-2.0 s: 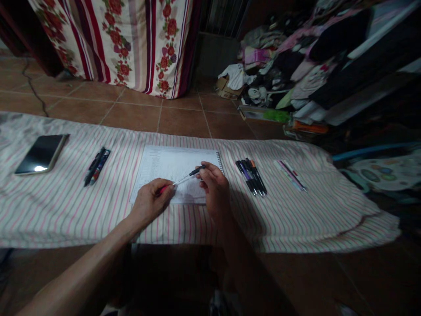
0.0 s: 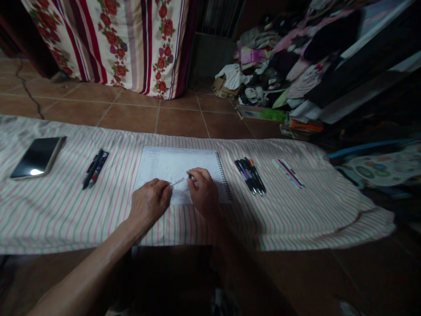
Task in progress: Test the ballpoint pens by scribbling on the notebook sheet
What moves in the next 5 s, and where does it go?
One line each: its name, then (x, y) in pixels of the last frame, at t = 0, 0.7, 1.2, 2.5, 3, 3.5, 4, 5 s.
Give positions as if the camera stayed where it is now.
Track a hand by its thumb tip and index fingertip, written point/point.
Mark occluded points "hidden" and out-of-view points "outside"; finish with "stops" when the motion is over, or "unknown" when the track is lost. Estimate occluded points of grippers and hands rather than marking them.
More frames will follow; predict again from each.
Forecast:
pink and black pen barrel: (163, 188) (167, 187) (158, 185) (159, 186) (161, 184) (161, 194) (169, 193) (140, 192)
left hand: (169, 187)/(169, 190) (173, 190)/(171, 190) (162, 187)/(161, 183) (161, 187)/(165, 182) (164, 187)/(168, 182) (171, 197)/(167, 187) (172, 193)/(172, 189) (138, 197)/(147, 187)
right hand: (190, 179)/(186, 173) (180, 186)/(176, 184) (190, 182)/(186, 181) (186, 178)/(182, 175) (204, 176)/(199, 172) (213, 175)/(208, 169) (218, 171)/(214, 165) (177, 172)/(174, 166)

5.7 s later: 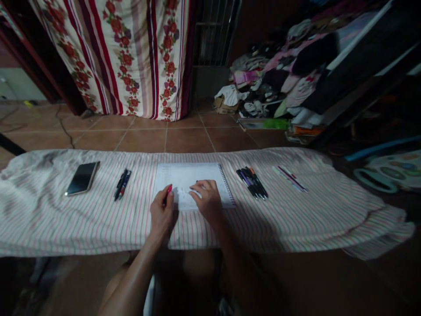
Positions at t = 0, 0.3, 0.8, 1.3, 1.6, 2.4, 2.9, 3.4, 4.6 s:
thin pen ink refill: (186, 189) (188, 192) (186, 195) (186, 186) (188, 182) (192, 182) (181, 186) (185, 186) (186, 188)
left hand: (173, 194)/(172, 187) (178, 195)/(172, 187) (177, 196)/(174, 189) (173, 196)/(171, 189) (173, 196)/(171, 189) (171, 197)/(172, 193) (167, 193)/(167, 191) (163, 193)/(166, 189) (173, 198)/(176, 191)
right hand: (191, 192)/(190, 189) (190, 195)/(189, 193) (188, 195)/(187, 197) (192, 189)/(190, 191) (196, 190)/(191, 188) (204, 177)/(203, 175) (199, 179)/(198, 179) (200, 179)/(199, 179) (193, 182)/(191, 182)

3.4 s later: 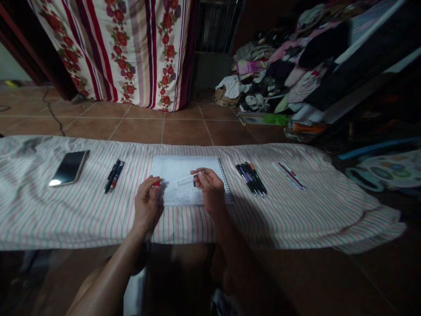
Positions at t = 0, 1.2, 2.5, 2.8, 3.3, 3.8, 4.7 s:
pink and black pen barrel: (156, 184) (168, 187) (173, 188) stops
left hand: (158, 186)/(162, 181) (168, 191)/(172, 183) (173, 191)/(175, 187) stops
right hand: (199, 172)/(198, 172) (191, 175)/(189, 175) (185, 178)/(184, 174) stops

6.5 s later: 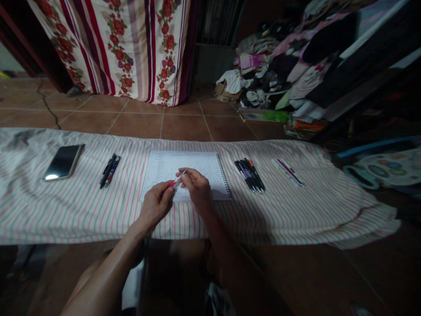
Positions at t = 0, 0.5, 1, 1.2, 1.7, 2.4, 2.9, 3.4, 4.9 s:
right hand: (182, 174)/(179, 171) (183, 174)/(180, 170) (182, 174)/(180, 171) (183, 173)/(180, 171) (184, 174)/(180, 171) (180, 177)/(177, 174) (178, 178)/(175, 171) (205, 170)/(203, 166) (193, 173)/(193, 172)

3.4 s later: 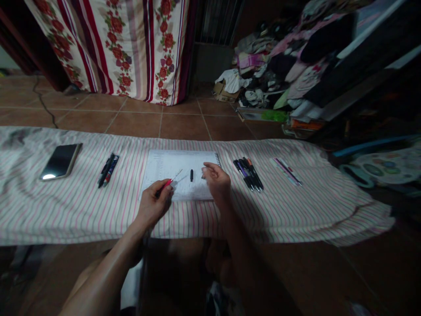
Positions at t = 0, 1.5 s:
right hand: (204, 169)/(202, 165) (192, 172)/(192, 171)

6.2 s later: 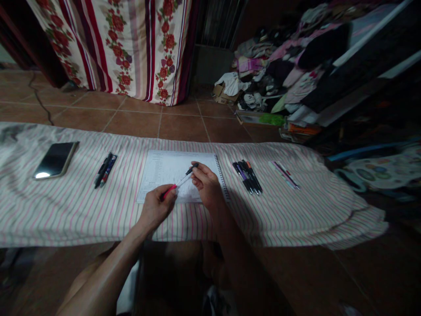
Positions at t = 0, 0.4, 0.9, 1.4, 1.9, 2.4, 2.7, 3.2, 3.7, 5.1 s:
black pen grip section: (190, 170) (190, 171) (190, 171) (186, 173) (180, 178) (178, 180) stops
thin pen ink refill: (184, 179) (183, 179) (184, 179) (181, 181) (176, 183) hidden hidden hidden hidden hidden
small dark pen tip: (196, 165) (196, 165) (197, 165) (192, 168) (185, 172) (183, 173) stops
right hand: (193, 169)/(193, 164) (193, 169)/(193, 164) (193, 169)/(193, 164) (190, 171)/(189, 166) (182, 176)/(182, 170) (180, 178)/(180, 172) (180, 178)/(180, 174) (180, 179)/(180, 176) (178, 179)/(177, 174) (179, 178)/(177, 173)

